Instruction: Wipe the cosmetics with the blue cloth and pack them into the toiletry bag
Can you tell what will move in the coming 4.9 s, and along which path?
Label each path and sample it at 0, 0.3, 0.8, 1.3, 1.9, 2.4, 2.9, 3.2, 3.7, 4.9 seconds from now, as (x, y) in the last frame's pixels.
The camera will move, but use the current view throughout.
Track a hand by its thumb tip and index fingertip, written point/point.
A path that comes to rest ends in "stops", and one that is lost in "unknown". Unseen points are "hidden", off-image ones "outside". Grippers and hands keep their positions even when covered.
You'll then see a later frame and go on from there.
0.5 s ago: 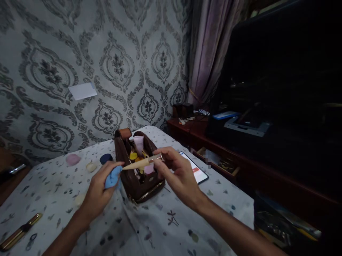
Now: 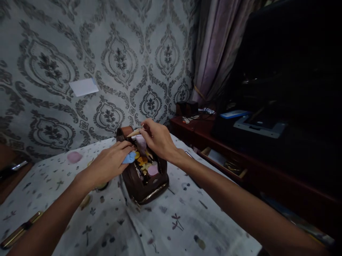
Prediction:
blue cloth: (129, 158) (124, 159) (122, 161) (122, 161) (122, 162) (121, 162) (122, 161) (121, 162) (119, 162) (123, 158)
left hand: (127, 159)/(135, 151) (122, 160)/(131, 151) (119, 162)/(129, 152) (119, 162)/(129, 151) (118, 163)/(128, 152) (118, 163)/(128, 152) (119, 163)/(128, 152) (120, 163)/(128, 153) (123, 162)/(128, 152) (127, 156)/(130, 150)
right hand: (142, 130)/(140, 128) (133, 130)/(134, 128) (130, 131)/(133, 130) (128, 132)/(129, 133) (133, 137)/(133, 135) (134, 137)/(133, 134) (134, 137)/(134, 136) (135, 141)/(135, 139) (136, 142)/(134, 138) (133, 144)/(129, 145)

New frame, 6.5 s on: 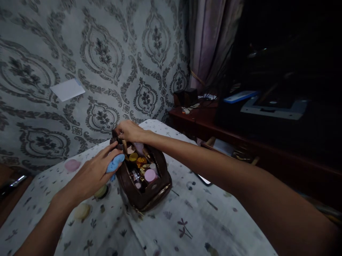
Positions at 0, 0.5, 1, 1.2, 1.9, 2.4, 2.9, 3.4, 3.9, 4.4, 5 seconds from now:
right hand: (122, 137)/(120, 137) (125, 141)/(121, 140) (123, 143)/(120, 142) (125, 141)/(122, 141) (129, 135)/(122, 138) (130, 135)/(125, 138) (121, 137)/(122, 134) (123, 138)/(118, 139) (122, 135)/(116, 136) (121, 135)/(113, 136) (119, 138)/(117, 136)

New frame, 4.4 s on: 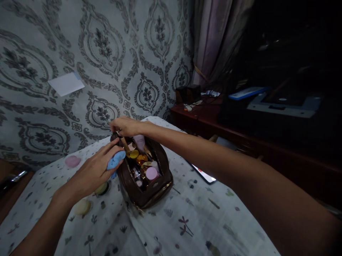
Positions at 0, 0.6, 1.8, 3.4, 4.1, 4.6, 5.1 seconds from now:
blue cloth: (116, 161) (116, 160) (114, 133) (120, 132) (109, 148) (120, 225) (119, 247)
left hand: (122, 162)/(124, 154) (122, 160)/(124, 152) (118, 134)/(116, 136) (117, 136)/(118, 137) (116, 144)/(113, 145) (121, 219)/(126, 204) (112, 250)/(123, 229)
right hand: (121, 132)/(113, 133) (120, 135)/(118, 132) (125, 147)/(122, 143) (127, 144)/(121, 138) (125, 150)/(121, 147) (122, 144)/(120, 146) (123, 147)/(123, 150)

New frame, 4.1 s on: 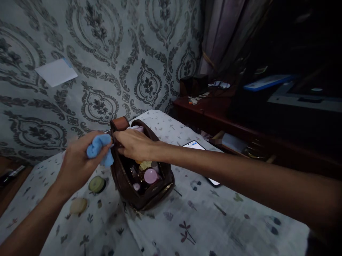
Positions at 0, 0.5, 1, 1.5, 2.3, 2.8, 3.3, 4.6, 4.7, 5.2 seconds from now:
blue cloth: (100, 147) (114, 233) (114, 252) (35, 229) (37, 234) (65, 244) (58, 252) (65, 245) (62, 245) (56, 247)
gold and black cosmetic tube: hidden (21, 239) (21, 239) hidden hidden (92, 225) (93, 229) (93, 217) (93, 216) (89, 215)
left hand: (108, 143)/(107, 143) (115, 225)/(121, 208) (107, 253)/(118, 233) (28, 235)/(31, 216) (30, 229)/(32, 221) (62, 233)/(68, 230) (55, 230)/(60, 238) (67, 224)/(77, 223) (64, 224)/(75, 221) (51, 227)/(72, 217)
right hand: (121, 149)/(117, 145) (118, 142)/(116, 143) (118, 145)/(118, 149) outside (74, 255)/(71, 253) outside/(76, 245) outside/(76, 248) (66, 249)/(73, 224) (66, 243)/(77, 221) (65, 239)/(83, 220)

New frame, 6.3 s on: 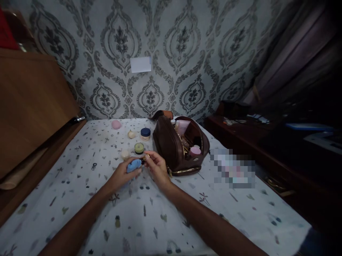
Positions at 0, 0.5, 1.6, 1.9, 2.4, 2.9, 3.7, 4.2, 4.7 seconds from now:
blue cloth: (134, 166) (129, 172) (125, 169) (129, 167) (153, 167) (171, 165) (174, 158) stops
gold and black cosmetic tube: (143, 161) (138, 161) (133, 165) (139, 173) (171, 156) (203, 172) (207, 126) hidden hidden
left hand: (142, 168)/(142, 162) (137, 160)/(136, 169) (133, 159)/(133, 161) (139, 162)/(139, 161) (163, 156)/(159, 157) (183, 166)/(175, 163) (174, 164)/(176, 146) (173, 160)/(177, 146) (172, 159)/(178, 145)
right hand: (145, 155)/(145, 153) (136, 164)/(138, 165) (132, 168)/(134, 169) (132, 176)/(137, 172) (174, 162)/(175, 155) (221, 179)/(221, 170) (208, 126)/(203, 125) (179, 133)/(173, 131) (180, 134)/(174, 133)

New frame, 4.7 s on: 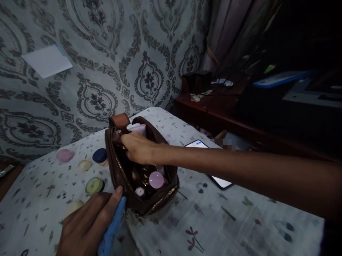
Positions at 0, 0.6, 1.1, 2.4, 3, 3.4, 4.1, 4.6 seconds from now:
blue cloth: (113, 228) (113, 226) (102, 235) (93, 212) (65, 198) (97, 161) (94, 186) (77, 237)
small jar with navy lid: (100, 157) (100, 157) (100, 157) (100, 157) (100, 157) (102, 154) (96, 171) (93, 203)
left hand: (109, 229)/(118, 190) (102, 217)/(119, 189) (92, 231)/(110, 200) (99, 206)/(99, 189) (65, 186)/(70, 182) (96, 163)/(94, 150) (96, 180)/(92, 165) (79, 233)/(84, 212)
right hand: (131, 152)/(125, 151) (134, 150)/(128, 149) (130, 148)/(128, 148) (131, 150)/(139, 159) outside (97, 213)/(91, 207) (101, 208)/(102, 176) (89, 243)/(85, 200)

